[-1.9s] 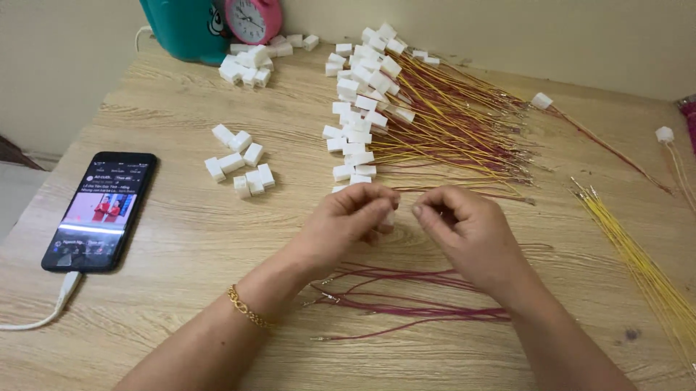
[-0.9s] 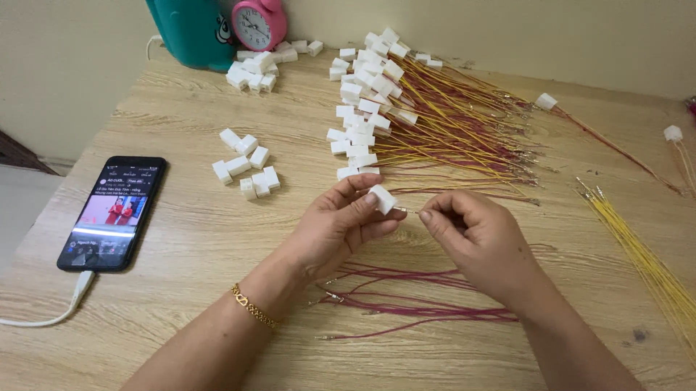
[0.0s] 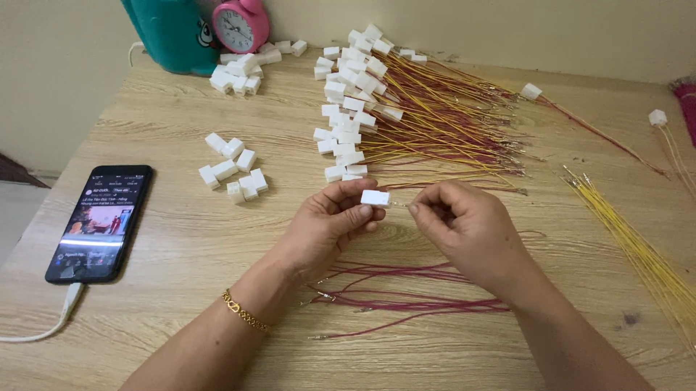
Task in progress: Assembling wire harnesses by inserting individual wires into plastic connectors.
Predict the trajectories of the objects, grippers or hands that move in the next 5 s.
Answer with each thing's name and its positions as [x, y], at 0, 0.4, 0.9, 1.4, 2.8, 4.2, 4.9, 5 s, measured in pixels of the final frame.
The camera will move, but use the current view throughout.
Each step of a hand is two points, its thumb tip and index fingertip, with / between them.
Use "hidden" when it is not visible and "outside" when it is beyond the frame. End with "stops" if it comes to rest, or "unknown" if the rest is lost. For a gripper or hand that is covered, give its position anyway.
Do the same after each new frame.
dark red wire: [442, 211] [440, 212] [437, 214] [436, 214] [426, 223] [423, 214] [453, 234] [455, 234]
right hand: [417, 214]/[416, 213] [416, 214]/[415, 214] [413, 215]/[410, 214] [411, 214]/[411, 215] [404, 215]/[405, 219] [408, 207]/[406, 208] [569, 185]/[581, 192] [572, 183]/[581, 192]

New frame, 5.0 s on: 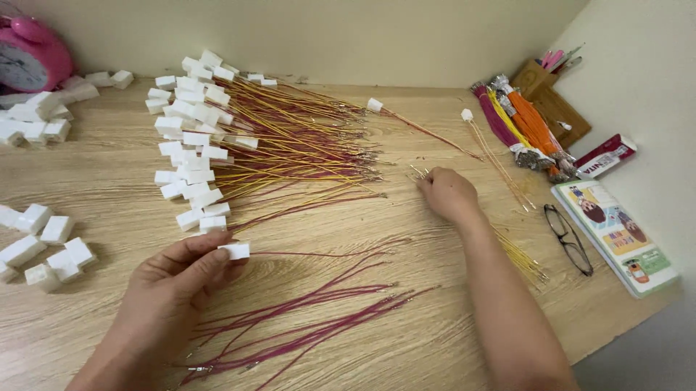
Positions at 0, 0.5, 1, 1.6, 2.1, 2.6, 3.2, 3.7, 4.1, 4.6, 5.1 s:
dark red wire: [328, 254] [332, 259] [331, 260] [325, 260] [285, 245] [266, 248] [267, 250] [267, 252] hidden hidden hidden
yellow wire: hidden [432, 183] [430, 180] [366, 203] [288, 237] [285, 242] [282, 248] [288, 240] [283, 251] stops
left hand: [223, 255]/[227, 238] [228, 259]/[233, 241] [230, 260]/[235, 244] [230, 254]/[237, 240] [231, 250]/[236, 235] [227, 250]/[234, 234] [233, 251]/[239, 235] [231, 251]/[236, 235] [235, 251]/[240, 236] [234, 251]/[239, 236] [238, 254]/[241, 242]
right hand: [420, 180]/[428, 185] [425, 172]/[421, 164] [424, 172]/[421, 169] [326, 204]/[321, 200] [255, 246]/[253, 239] [261, 244]/[253, 242] [255, 249]/[242, 247] [266, 248]/[264, 245] [261, 251]/[258, 252] [264, 250]/[260, 250] [264, 258]/[259, 259]

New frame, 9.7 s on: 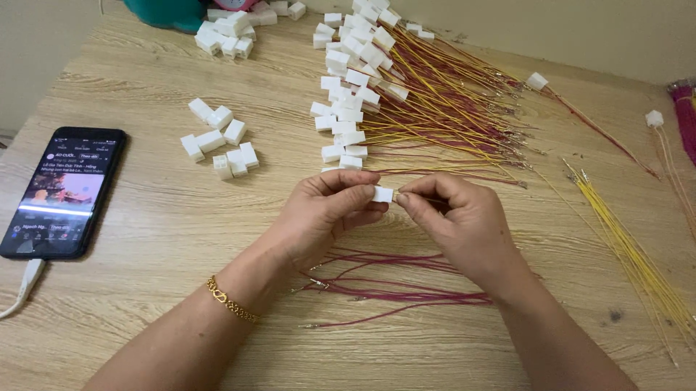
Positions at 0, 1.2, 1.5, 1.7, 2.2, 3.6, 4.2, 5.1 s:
white plastic connector: [382, 194] [385, 200] [383, 185] [375, 70] hidden hidden hidden hidden
dark red wire: hidden hidden [405, 198] [447, 121] hidden hidden hidden hidden
yellow wire: [433, 200] [428, 205] [439, 194] [447, 119] hidden hidden hidden hidden
dark red wire: hidden hidden hidden hidden hidden [422, 215] [454, 203] [458, 194]
left hand: [373, 190]/[376, 179] [375, 197]/[376, 186] [375, 178]/[375, 165] [367, 82]/[372, 67] [286, 32]/[296, 13] [357, 199]/[366, 184] [407, 208]/[414, 205] [302, 176]/[304, 151]
right hand: [405, 199]/[398, 195] [400, 196]/[398, 208] [423, 187]/[415, 198] [481, 131]/[472, 133] [455, 132]/[458, 119] [429, 221]/[427, 219] [447, 206]/[433, 198] [431, 197]/[425, 193]

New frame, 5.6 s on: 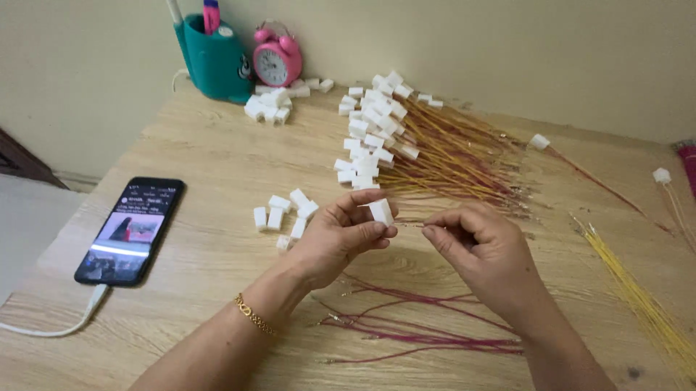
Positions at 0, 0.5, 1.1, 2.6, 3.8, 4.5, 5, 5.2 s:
white plastic connector: [381, 213] [378, 222] [373, 223] [389, 240] [386, 233] [390, 238] stops
dark red wire: [459, 232] [460, 233] [462, 236] [456, 240] [453, 246] [446, 250] [437, 252] [438, 252]
left hand: [382, 228]/[385, 195] [375, 234]/[384, 201] [361, 213]/[373, 206] [389, 243]/[397, 229] [385, 244]/[390, 222] [391, 251]/[397, 228] stops
right hand: [428, 232]/[425, 228] [430, 234]/[428, 233] [433, 235]/[433, 234] [427, 240]/[423, 236] [432, 245]/[428, 248] [424, 248]/[420, 247] [413, 240]/[412, 244] [414, 239]/[413, 245]

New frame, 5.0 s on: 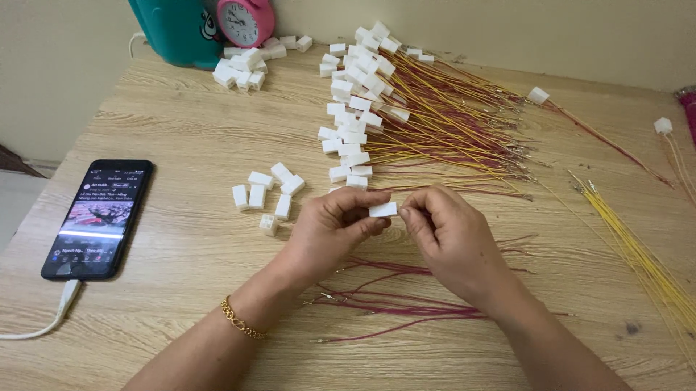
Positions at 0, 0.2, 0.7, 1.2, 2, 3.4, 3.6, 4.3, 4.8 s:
white plastic connector: [383, 210] [383, 208] [382, 209] [382, 212] [369, 213] [383, 221] [385, 227] [381, 216] [385, 216]
dark red wire: [432, 220] [433, 220] [429, 220] [431, 224] [455, 241] [409, 232] [405, 234] [414, 226] [406, 223]
left hand: [386, 222]/[389, 195] [387, 221]/[389, 194] [383, 219]/[386, 191] [383, 222]/[387, 196] [367, 225]/[376, 204] [382, 214]/[384, 207] [383, 217]/[384, 213] [375, 213]/[382, 200] [377, 213]/[382, 200]
right hand: [406, 209]/[405, 213] [406, 208]/[406, 215] [406, 209]/[404, 214] [405, 210]/[404, 216] [566, 197]/[572, 196] [406, 217]/[396, 210] [391, 213]/[383, 207] [418, 212]/[410, 210] [416, 219]/[412, 220]

